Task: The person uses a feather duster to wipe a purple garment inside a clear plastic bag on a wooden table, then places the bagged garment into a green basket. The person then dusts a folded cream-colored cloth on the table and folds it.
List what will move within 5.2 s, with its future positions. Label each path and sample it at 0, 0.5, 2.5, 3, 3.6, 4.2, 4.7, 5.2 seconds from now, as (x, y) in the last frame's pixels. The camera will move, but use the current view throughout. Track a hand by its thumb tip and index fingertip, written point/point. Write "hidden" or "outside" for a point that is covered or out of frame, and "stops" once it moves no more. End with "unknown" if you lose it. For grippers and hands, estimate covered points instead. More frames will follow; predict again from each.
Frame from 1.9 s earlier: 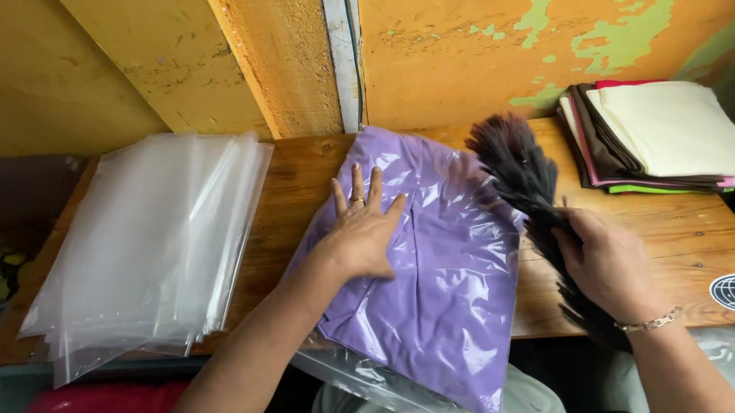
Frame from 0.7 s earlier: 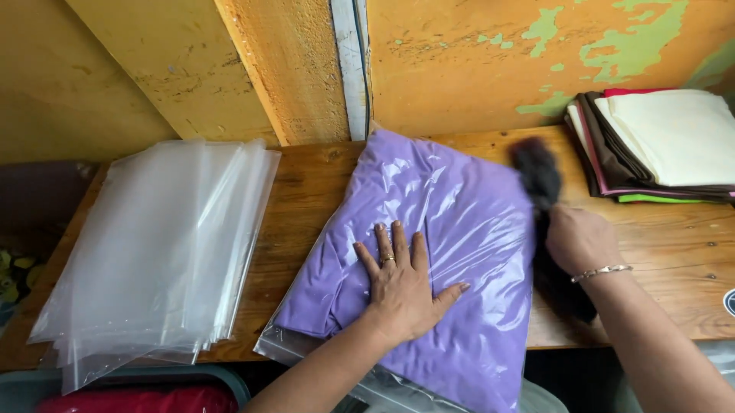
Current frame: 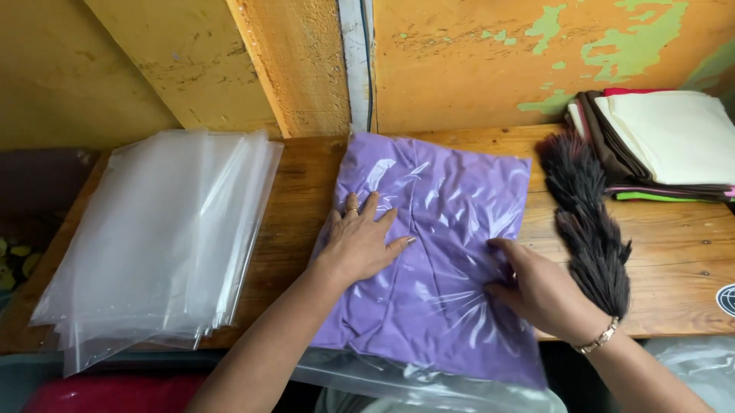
purple garment in clear bag: (427, 259) (470, 209) (218, 364) outside outside outside outside outside
left hand: (409, 236)/(393, 213) (495, 291)/(467, 242) (202, 365)/(193, 324) outside outside outside (16, 397)/outside (40, 394)/(15, 388)
right hand: (491, 289)/(492, 240) (522, 129)/(495, 88) unknown

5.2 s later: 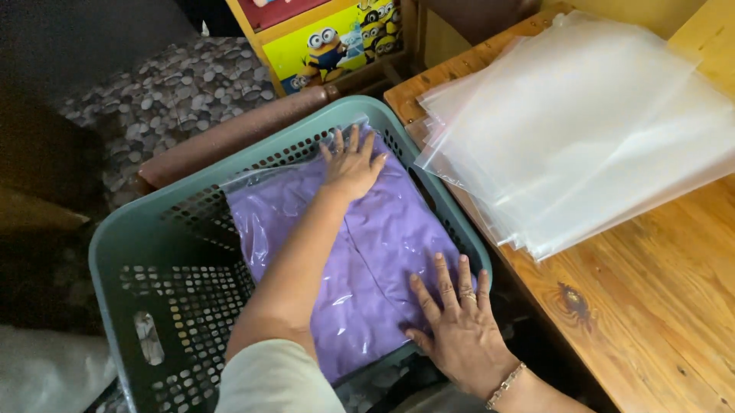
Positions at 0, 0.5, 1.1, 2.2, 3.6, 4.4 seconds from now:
left hand: (386, 152)/(372, 131) (299, 209)/(265, 193) (391, 305)/(381, 240) outside outside outside
right hand: (407, 333)/(412, 276) (392, 350)/(388, 297) (401, 349)/(406, 299) outside outside outside

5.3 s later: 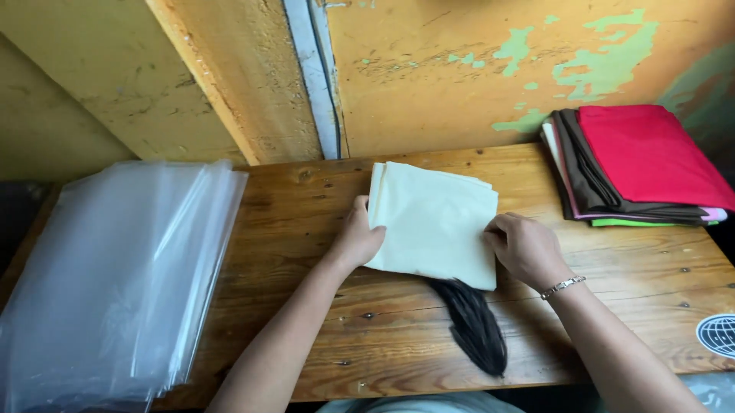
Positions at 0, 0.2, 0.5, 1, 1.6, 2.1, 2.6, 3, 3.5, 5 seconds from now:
black feather duster: (456, 294) (456, 294) (458, 286) (398, 254) (439, 218) (467, 201) (449, 205) (471, 249) (486, 260) (459, 227)
cream-colored cloth: (433, 224) (402, 230) (392, 229) (392, 226) (388, 228) (398, 229) (396, 232) (359, 224) (339, 232) (411, 229)
left hand: (380, 225)/(374, 205) (351, 241)/(330, 200) (389, 238)/(375, 206) (362, 245)/(342, 216) (365, 239)/(336, 213) (364, 217)/(347, 204) (359, 216)/(355, 215) (327, 197)/(324, 200) (416, 275)/(442, 250) (360, 235)/(344, 207)
right hand: (490, 235)/(494, 238) (452, 269)/(481, 272) (488, 299)/(478, 268) (466, 296)/(443, 261) (497, 254)/(486, 244) (506, 242)/(509, 228) (494, 247)/(498, 229) (542, 278)/(536, 265) (494, 259)/(490, 243) (498, 267)/(489, 237)

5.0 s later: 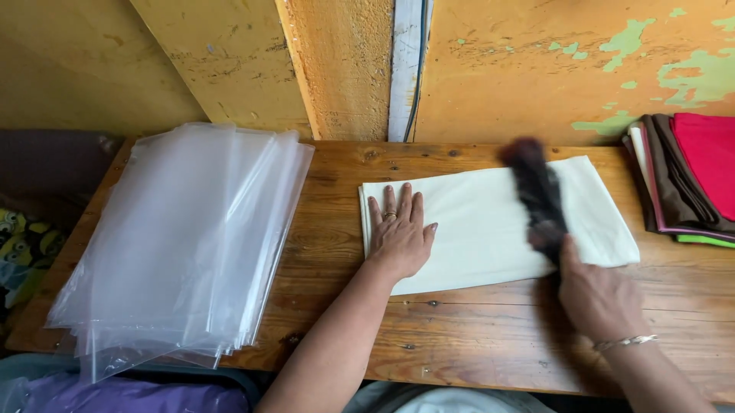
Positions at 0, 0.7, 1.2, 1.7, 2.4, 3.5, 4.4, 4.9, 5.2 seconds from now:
black feather duster: (547, 227) (571, 228) (498, 249) (506, 267) (648, 241) (619, 256) (646, 290) (542, 271) (584, 236)
cream-colored cloth: (494, 224) (501, 227) (502, 224) (505, 225) (520, 230) (487, 277) (486, 276) (485, 274) (497, 272)
left hand: (435, 223)/(418, 193) (417, 201)/(406, 175) (413, 195)/(395, 182) (391, 202)/(370, 186) (465, 219)/(475, 212) (484, 240)/(434, 249) (438, 240)/(411, 252) (468, 273)/(433, 225) (522, 349)/(513, 285)
right hand: (578, 274)/(568, 242) (599, 276)/(592, 249) (550, 303)/(531, 261) (550, 324)/(536, 279) (663, 301)/(674, 269) (621, 323)/(638, 288) (661, 341)/(672, 323) (590, 330)/(575, 286) (598, 287)/(611, 290)

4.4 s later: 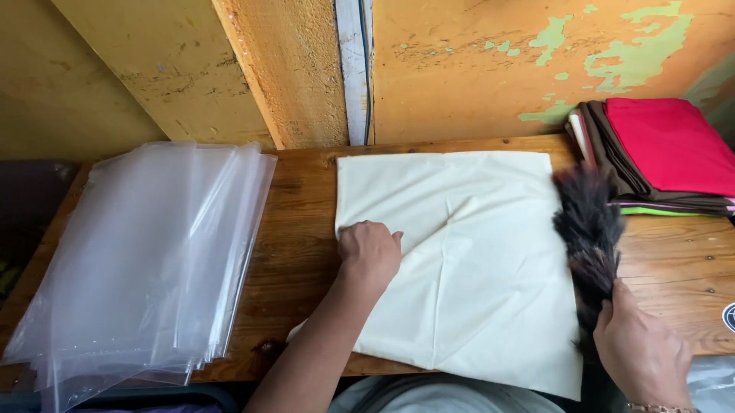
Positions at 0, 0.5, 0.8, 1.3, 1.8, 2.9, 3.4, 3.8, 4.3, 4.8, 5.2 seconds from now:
black feather duster: (591, 262) (500, 254) (532, 217) (562, 216) (582, 234) (409, 235) (444, 207) (571, 196) (539, 261) (499, 202) (422, 254)
cream-colored cloth: (448, 264) (444, 261) (454, 257) (487, 252) (476, 245) (475, 249) (471, 252) (471, 252) (467, 255) (460, 257) (459, 258)
left hand: (401, 234)/(377, 248) (427, 262)/(393, 219) (480, 327)/(470, 268) (440, 238)/(431, 212) (395, 224)/(370, 196) (410, 246)/(388, 236) (420, 242)/(395, 206) (418, 240)/(393, 207) (408, 225)/(388, 197) (497, 356)/(454, 338) (381, 214)/(376, 209)
right hand: (607, 307)/(617, 290) (545, 304)/(531, 265) (548, 263)/(561, 265) (576, 261)/(579, 264) (613, 289)/(612, 287) (455, 270)/(436, 239) (477, 251)/(466, 213) (590, 231)/(589, 233) (575, 319)/(573, 287) (536, 240)/(520, 216) (481, 311)/(459, 267)

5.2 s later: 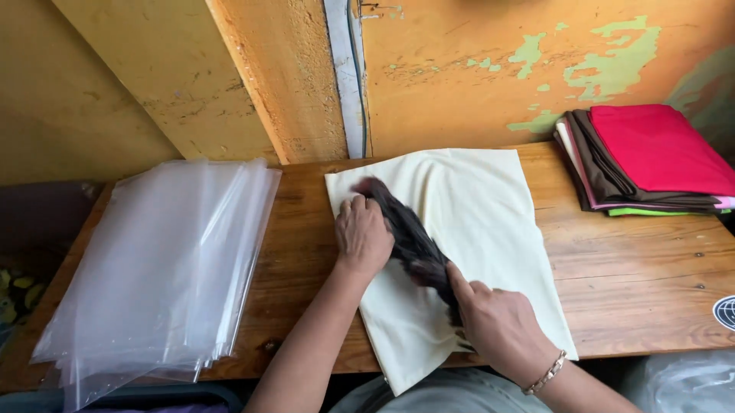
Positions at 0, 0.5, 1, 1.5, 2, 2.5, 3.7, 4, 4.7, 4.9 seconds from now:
black feather duster: (418, 255) (511, 213) (548, 189) (481, 206) (426, 260) (591, 286) (450, 257) (574, 230) (466, 209) (549, 196)
cream-colored cloth: (454, 258) (476, 269) (477, 260) (474, 264) (475, 262) (470, 262) (479, 266) (488, 266) (455, 259) (454, 261)
left hand: (379, 218)/(375, 214) (401, 251)/(390, 246) (404, 230)/(381, 202) (404, 231)/(381, 207) (394, 242)/(376, 214) (417, 235)/(402, 205) (450, 277)/(430, 275) (438, 272)/(411, 233) (418, 245)/(393, 217) (421, 246)/(394, 218)
right hand: (475, 308)/(452, 266) (532, 265)/(534, 230) (583, 226)/(573, 219) (517, 234)/(508, 214) (475, 300)/(457, 265) (647, 337)/(630, 305) (505, 299)/(494, 272) (612, 281)/(606, 268) (502, 240)/(489, 217) (562, 220)/(559, 200)

